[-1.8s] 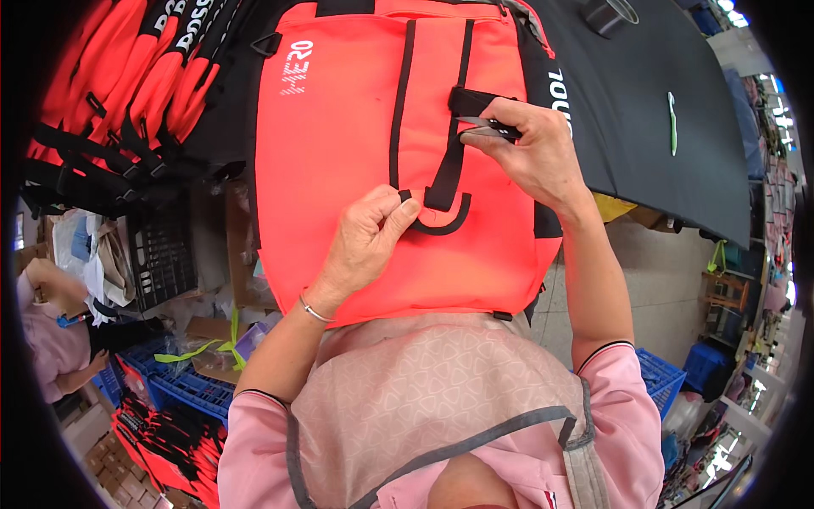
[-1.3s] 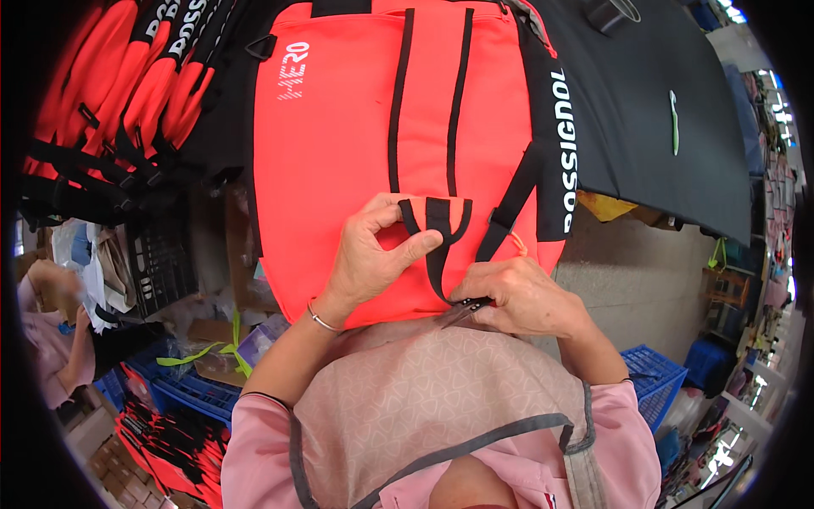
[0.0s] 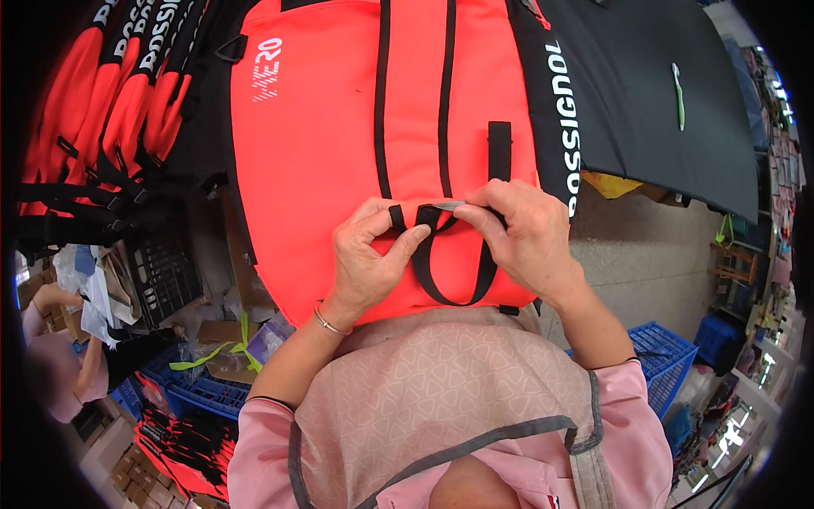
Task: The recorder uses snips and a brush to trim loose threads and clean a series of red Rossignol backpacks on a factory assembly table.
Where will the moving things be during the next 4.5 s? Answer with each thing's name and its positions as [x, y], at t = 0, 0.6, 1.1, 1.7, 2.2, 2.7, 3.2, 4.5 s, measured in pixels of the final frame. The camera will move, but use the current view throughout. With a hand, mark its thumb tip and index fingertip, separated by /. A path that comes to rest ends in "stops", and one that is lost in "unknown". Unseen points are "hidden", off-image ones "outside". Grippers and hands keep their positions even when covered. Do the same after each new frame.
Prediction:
metal thread snips: [463, 207] [468, 204] [556, 221] [359, 120] [438, 105] [490, 263] [574, 245] [570, 189]
left hand: [423, 228]/[422, 213] [425, 229]/[424, 211] [400, 200]/[406, 215] [451, 255]/[436, 255] [449, 224]/[418, 257] [447, 227]/[422, 258] [449, 224]/[425, 253] [465, 157]/[455, 79]
right hand: [458, 213]/[479, 207] [467, 206]/[477, 200] [550, 224]/[538, 208] [371, 91]/[376, 89] [420, 109]/[427, 83] [496, 251]/[467, 251] [537, 261]/[538, 257] [543, 196]/[541, 169]

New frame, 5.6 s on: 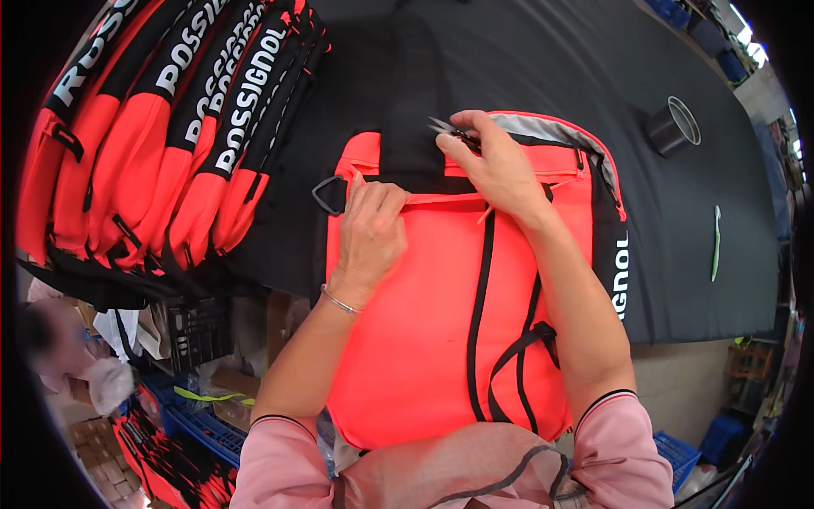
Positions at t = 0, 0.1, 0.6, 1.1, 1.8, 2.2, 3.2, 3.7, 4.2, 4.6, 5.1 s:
red Rossignol backpack: [464, 282] [464, 283] [461, 279] [457, 276] [458, 276] [457, 274] [466, 274] [469, 273] [468, 273] [472, 270] [474, 268]
metal thread snips: [458, 134] [427, 141] [421, 149] [414, 146] [416, 147] [421, 148] [509, 154] [456, 91] [473, 148] [464, 144] [461, 145]
left hand: [393, 211]/[405, 198] [392, 210]/[405, 197] [381, 155]/[371, 150] [381, 156]/[378, 161] [382, 155]/[379, 159] [382, 154]/[380, 159] [431, 210]/[432, 203] [439, 212]/[437, 197] [431, 194]/[423, 183] [429, 195]/[417, 189] [430, 196]/[416, 194]
right hand: [444, 140]/[458, 130] [426, 149]/[441, 133] [419, 157]/[430, 145] [414, 153]/[425, 145] [416, 154]/[424, 144] [418, 151]/[428, 142] [496, 166]/[507, 165] [447, 104]/[457, 100] [471, 153]/[482, 140] [460, 149]/[472, 139] [461, 150]/[470, 139]

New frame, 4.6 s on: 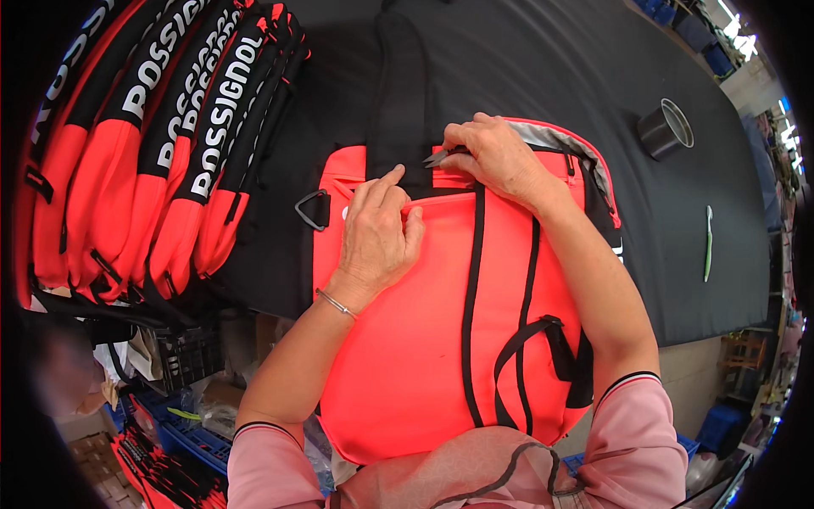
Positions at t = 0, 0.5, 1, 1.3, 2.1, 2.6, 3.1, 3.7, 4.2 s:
metal thread snips: [449, 155] [446, 157] [447, 156] [417, 149] [405, 156] [398, 155] [401, 155] [404, 159] [452, 77]
right hand: [445, 160]/[457, 149] [446, 162]/[455, 149] [444, 163]/[455, 148] [417, 156]/[427, 143] [405, 165]/[414, 150] [395, 164]/[408, 149] [397, 163]/[414, 151] [401, 167]/[416, 156] [423, 87]/[442, 85]

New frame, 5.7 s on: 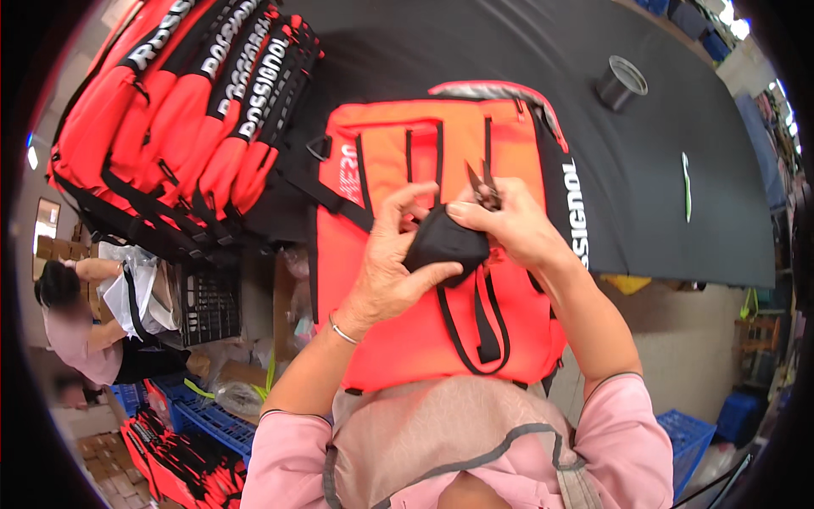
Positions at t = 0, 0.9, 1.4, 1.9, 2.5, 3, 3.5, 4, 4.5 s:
red Rossignol backpack: [443, 229] [443, 231] [440, 232] [439, 231] [434, 254] stops
metal thread snips: [486, 191] [466, 265] [468, 264] [467, 263] [491, 249] [449, 285] [456, 266] [466, 311] [433, 384]
left hand: [456, 272]/[452, 233] [440, 276]/[440, 258] [440, 277]/[441, 260] [440, 279]/[440, 262] [370, 341]/[377, 338] [393, 352]/[405, 346] [385, 340]/[410, 339] [414, 354]/[417, 336] [413, 342]/[405, 344]
right hand: [449, 210]/[460, 219] [464, 272]/[476, 263] [464, 269]/[475, 264] [466, 264]/[478, 261] [470, 254]/[475, 255] [430, 289]/[449, 271] [429, 280]/[443, 251] [438, 317]/[440, 304] [445, 369]/[412, 362]

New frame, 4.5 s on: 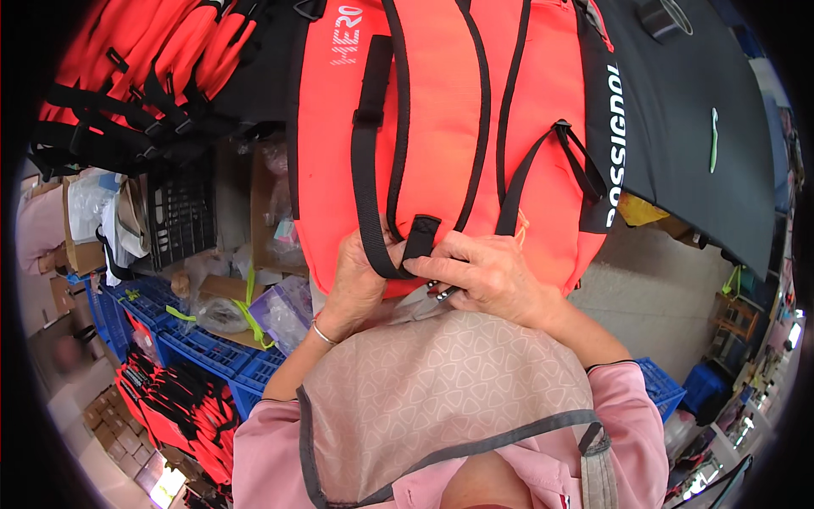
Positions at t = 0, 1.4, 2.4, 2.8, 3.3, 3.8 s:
red Rossignol backpack: [448, 134] [432, 122] [452, 115] [453, 118] stops
metal thread snips: [439, 293] [507, 146] [502, 198] [496, 196] [493, 196] [514, 179]
left hand: [416, 238]/[405, 241] [467, 224]/[465, 215] [459, 215]/[454, 226] [456, 216]/[442, 228] [458, 225]/[456, 231] [452, 218]/[452, 226]
right hand: [453, 275]/[416, 264] [479, 159]/[479, 134] [505, 212]/[520, 187] [501, 209]/[514, 185] [515, 203]/[513, 193] [511, 193]/[520, 168]

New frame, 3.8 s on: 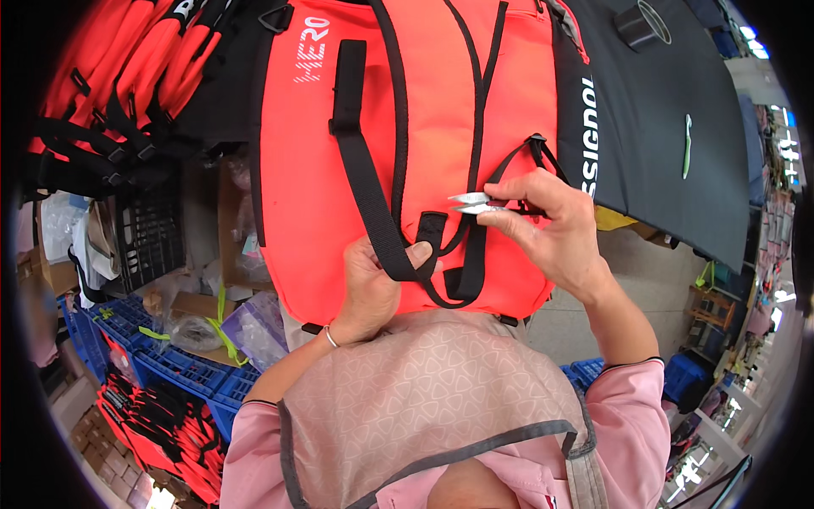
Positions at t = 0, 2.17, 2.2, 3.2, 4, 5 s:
red Rossignol backpack: [417, 140] [420, 147] [421, 146] [403, 131] [390, 154] [378, 150]
metal thread snips: [486, 204] [449, 256] [472, 239] [409, 129] [373, 221] [374, 202]
left hand: [422, 243]/[422, 250] [416, 250]/[418, 251] [417, 247]/[418, 245] [392, 268]/[405, 258] [311, 305]/[311, 262] [268, 207]/[270, 212]
right hand: [482, 218]/[492, 192] [441, 245]/[439, 237] [449, 248]/[449, 240] [381, 131]/[381, 119] [363, 219]/[355, 209] [353, 216]/[350, 204]

